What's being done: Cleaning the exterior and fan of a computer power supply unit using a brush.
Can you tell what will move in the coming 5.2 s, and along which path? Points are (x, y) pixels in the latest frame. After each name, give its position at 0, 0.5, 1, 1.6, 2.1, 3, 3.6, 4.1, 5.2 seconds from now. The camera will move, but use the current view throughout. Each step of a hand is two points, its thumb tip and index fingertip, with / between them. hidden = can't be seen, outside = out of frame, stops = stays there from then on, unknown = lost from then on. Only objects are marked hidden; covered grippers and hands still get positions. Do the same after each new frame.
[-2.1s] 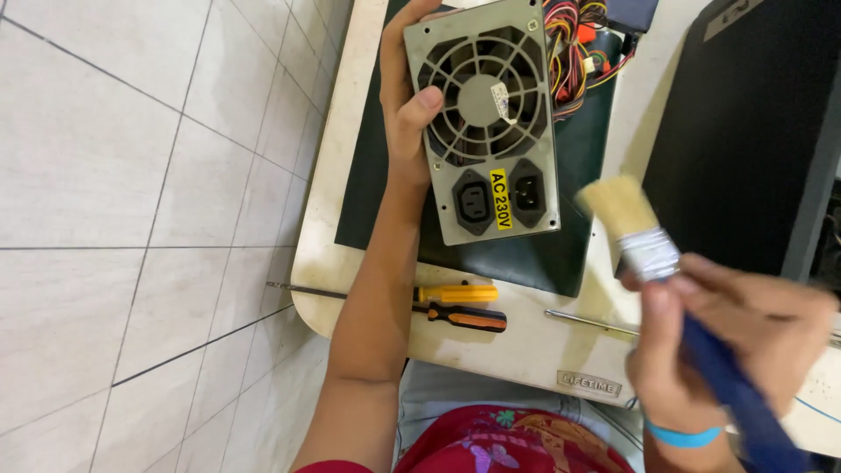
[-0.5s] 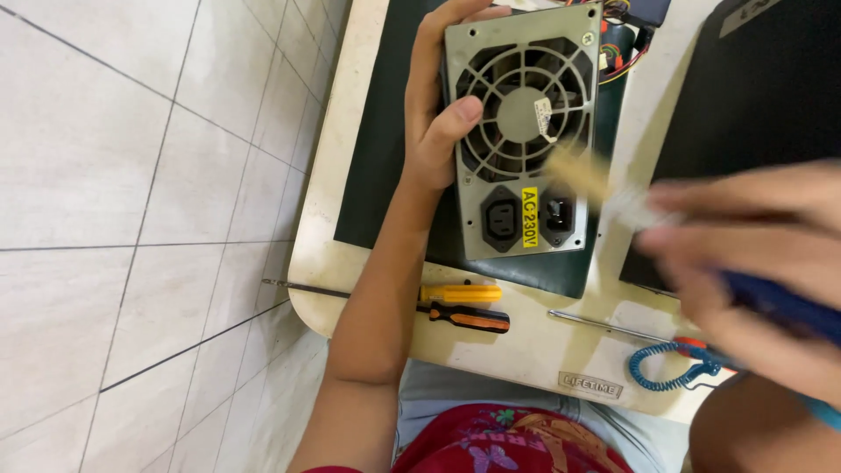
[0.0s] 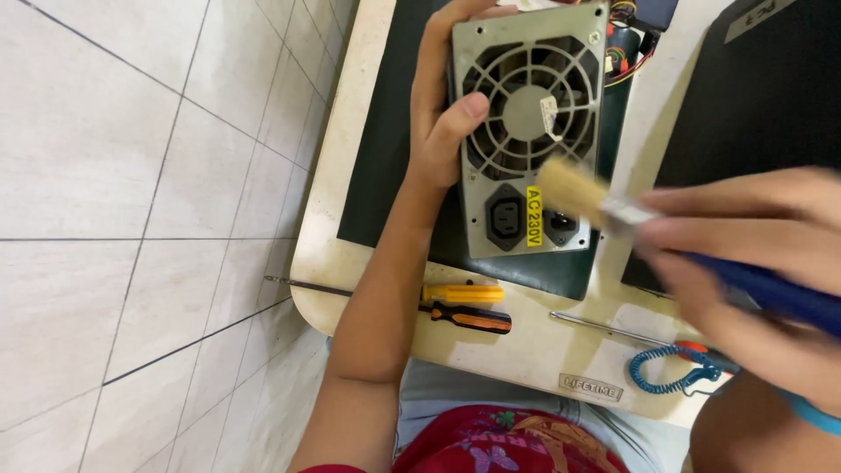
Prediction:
blue-handled paintbrush: (710, 263) (650, 277) (631, 316) (644, 346) (701, 357) (727, 240) (689, 214) (751, 271) (665, 303)
left hand: (478, 97)/(490, 7) (477, 94)/(486, 7) (480, 92)/(492, 8) (481, 95)/(494, 10) (482, 97)/(495, 10) (488, 100)/(502, 5) (495, 102)/(511, 6) (489, 95)/(505, 4) (496, 104)/(511, 13)
right hand: (670, 251)/(648, 211) (593, 253)/(587, 239) (587, 299)/(576, 267) (581, 321)/(575, 312) (648, 344)/(654, 324) (658, 231)/(682, 222) (623, 245)/(653, 194) (626, 270)/(675, 228) (581, 256)/(576, 233)

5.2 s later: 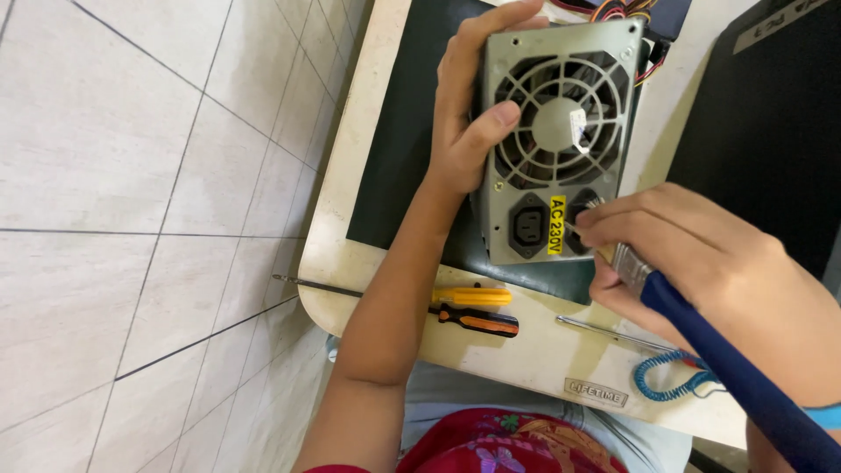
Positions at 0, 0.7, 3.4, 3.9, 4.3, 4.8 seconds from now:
gray computer power supply unit: (557, 143) (566, 149) (592, 164) (591, 170) stops
blue-handled paintbrush: (677, 309) (642, 281) (730, 352) (759, 326) (731, 332) (738, 353)
left hand: (513, 107)/(532, 17) (518, 110)/(537, 20) (551, 144)/(572, 60) (551, 138)/(578, 54) stops
right hand: (593, 260)/(588, 237) (595, 258)/(607, 235) (722, 318)/(713, 317) (681, 292)/(732, 265) (643, 278)/(672, 252) (703, 302)/(729, 278)

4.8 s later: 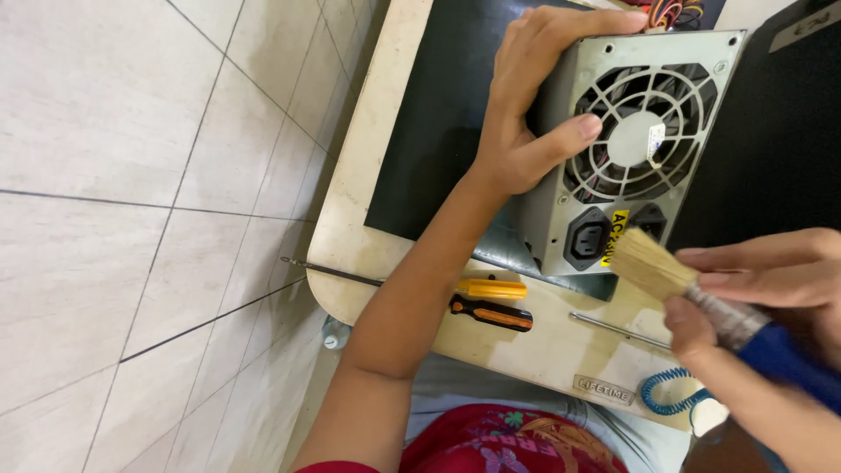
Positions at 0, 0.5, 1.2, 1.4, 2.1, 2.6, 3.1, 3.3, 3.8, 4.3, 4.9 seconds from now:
gray computer power supply unit: (628, 155) (635, 155) (637, 150) (641, 149) (634, 150) (633, 154) (634, 150) (635, 150) (634, 151) (640, 144) (642, 145)
blue-handled paintbrush: (769, 352) (719, 336) (772, 270) (830, 288) (790, 152) (719, 184) (752, 272) outside (796, 285) (791, 327) (768, 268)
left hand: (595, 118)/(630, 31) (597, 124)/(632, 39) (595, 124)/(625, 37) (582, 108)/(624, 38) (558, 80)/(616, 45) (544, 73)/(617, 38) (552, 82)/(616, 44) (555, 84)/(617, 44) (576, 98)/(618, 45) (585, 88)/(625, 34) (588, 84)/(632, 30)
right hand: (731, 300)/(761, 275) (622, 293)/(638, 293) (671, 239)/(708, 215) (767, 268)/(752, 264) (711, 132)/(763, 101) (640, 159)/(680, 127) (692, 247)/(694, 226) (805, 234)/(827, 185) (734, 263)/(721, 220) (714, 268)/(722, 267) (700, 230)/(710, 224)

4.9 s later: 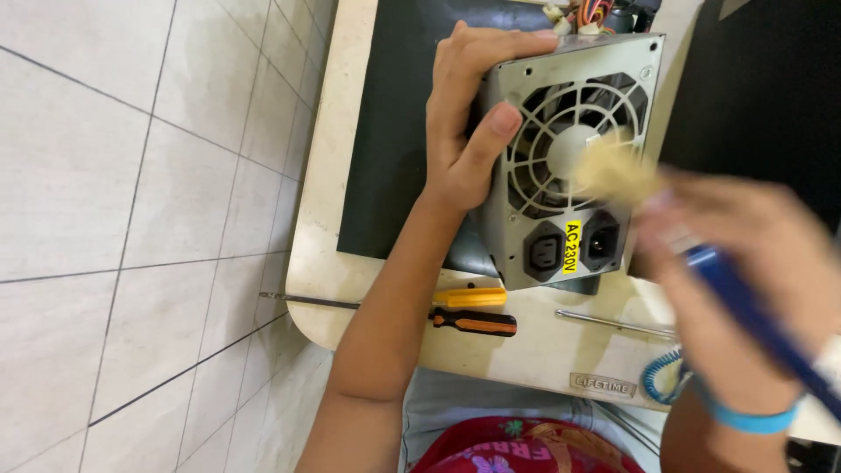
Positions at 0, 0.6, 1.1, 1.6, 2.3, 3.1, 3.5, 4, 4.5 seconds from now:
gray computer power supply unit: (569, 162) (568, 164) (495, 115) (490, 117) (561, 169) (566, 172) (571, 172) stops
blue-handled paintbrush: (710, 269) (833, 295) (810, 222) (734, 278) (771, 215) outside (775, 155) (743, 207) (677, 155)
left hand: (504, 111)/(545, 49) (516, 121)/(542, 58) (429, 49)/(446, 4) (423, 57)/(437, 15) (501, 108)/(529, 52) (514, 118)/(540, 63) (524, 119)/(545, 62) (524, 118)/(545, 62) (528, 125)/(550, 67)
right hand: (642, 235)/(651, 229) (740, 249)/(763, 199) (795, 186)/(825, 106) (697, 241)/(718, 155) (761, 193)/(727, 148) (821, 230)/(804, 86) (731, 174)/(742, 122) (692, 187)/(673, 143) (663, 160)/(654, 123)

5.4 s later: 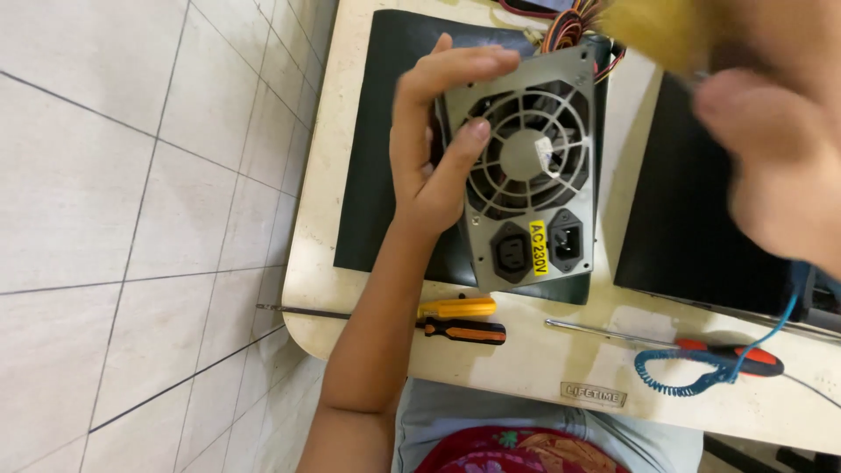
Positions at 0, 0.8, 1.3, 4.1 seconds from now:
gray computer power supply unit: (523, 171) (523, 166) (527, 162) (522, 153)
blue-handled paintbrush: (703, 46) (591, 111) (586, 100) (526, 114)
left hand: (477, 119)/(493, 77) (507, 127)/(500, 80) (499, 121)/(498, 73) (513, 127)/(500, 84)
right hand: (707, 71)/(656, 19) (517, 135)/(520, 73) (513, 124)/(510, 101) (556, 127)/(523, 107)

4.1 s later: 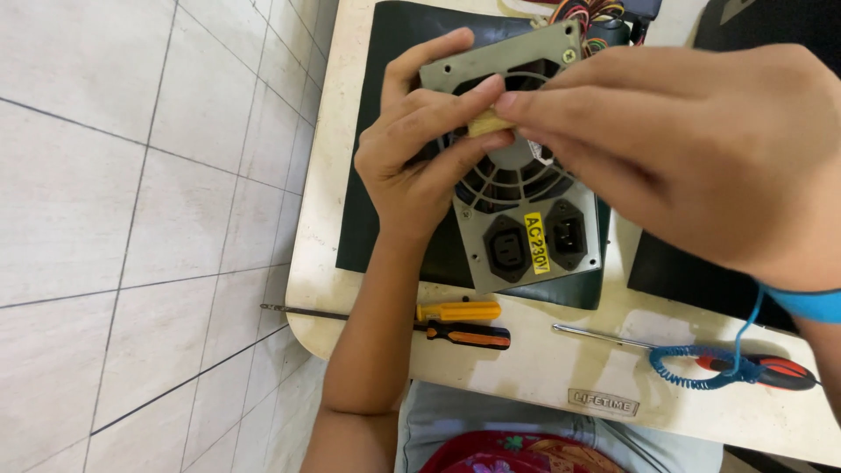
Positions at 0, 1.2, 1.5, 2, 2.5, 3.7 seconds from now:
gray computer power supply unit: (515, 160) (516, 162) (523, 173) (522, 177) (527, 182) (545, 191)
blue-handled paintbrush: (519, 118) (607, 90) (664, 96) (611, 116) (617, 124) (628, 147)
left hand: (507, 132)/(490, 88) (505, 129)/(484, 94) (525, 142)/(500, 117) (539, 151)/(514, 128) (550, 163)/(527, 137) (577, 177)/(549, 153)
right hand: (552, 132)/(517, 111) (610, 113)/(575, 60) (623, 134)/(590, 91) (624, 156)/(590, 123) (599, 129)/(608, 127) (622, 131)/(616, 127)

